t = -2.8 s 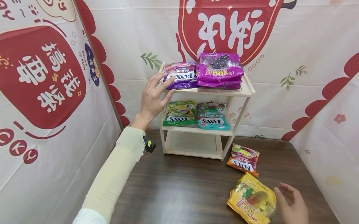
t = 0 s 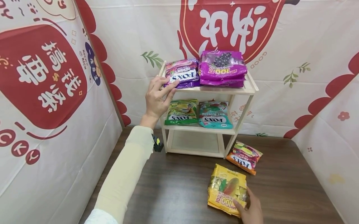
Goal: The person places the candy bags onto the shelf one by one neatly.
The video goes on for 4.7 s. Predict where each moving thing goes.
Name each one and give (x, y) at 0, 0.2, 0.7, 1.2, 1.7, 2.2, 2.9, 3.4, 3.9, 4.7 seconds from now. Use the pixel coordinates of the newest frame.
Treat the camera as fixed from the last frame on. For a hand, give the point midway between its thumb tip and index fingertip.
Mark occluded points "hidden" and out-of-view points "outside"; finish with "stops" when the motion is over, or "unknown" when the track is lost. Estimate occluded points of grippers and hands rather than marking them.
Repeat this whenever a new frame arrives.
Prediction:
yellow mango gummy bag: (227, 190) (218, 189) (206, 188) (199, 188) (199, 187) (197, 188) (197, 187) (197, 186) (191, 185) (187, 170)
right hand: (246, 193) (237, 192) (224, 188) (216, 186) (214, 184) (213, 184) (215, 182) (215, 181) (210, 179) (206, 164)

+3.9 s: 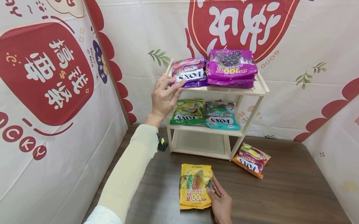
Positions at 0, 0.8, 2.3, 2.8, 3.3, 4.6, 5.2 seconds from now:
yellow mango gummy bag: (196, 187) (192, 170) (189, 147) (189, 148) (189, 148) (188, 140) (188, 139)
right hand: (216, 181) (211, 166) (209, 145) (202, 151) (193, 158) (184, 155) (186, 154)

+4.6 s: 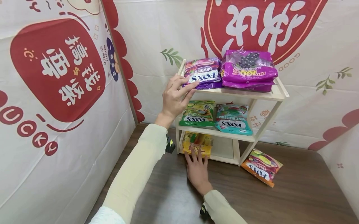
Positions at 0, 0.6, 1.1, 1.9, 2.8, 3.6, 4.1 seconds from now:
right hand: (192, 157) (194, 156) (197, 159) (279, 173) (282, 176) (278, 174) (275, 176)

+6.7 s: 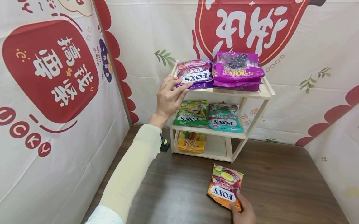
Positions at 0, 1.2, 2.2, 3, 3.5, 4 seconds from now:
orange Fox's Fruits candy bag: (225, 186) (211, 183) (209, 183) (209, 183) (213, 176) (218, 164)
right hand: (240, 199) (229, 181) (219, 178) (222, 180) (227, 173) (232, 162)

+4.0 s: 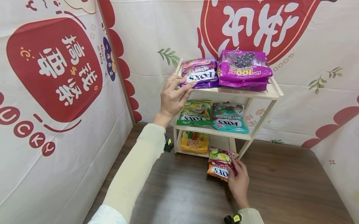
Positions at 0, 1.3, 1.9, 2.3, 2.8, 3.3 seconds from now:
orange Fox's Fruits candy bag: (222, 164) (219, 156) (220, 155) (221, 152) (221, 147) (222, 149)
right hand: (236, 162) (231, 154) (221, 165) (223, 161) (224, 156) (221, 162)

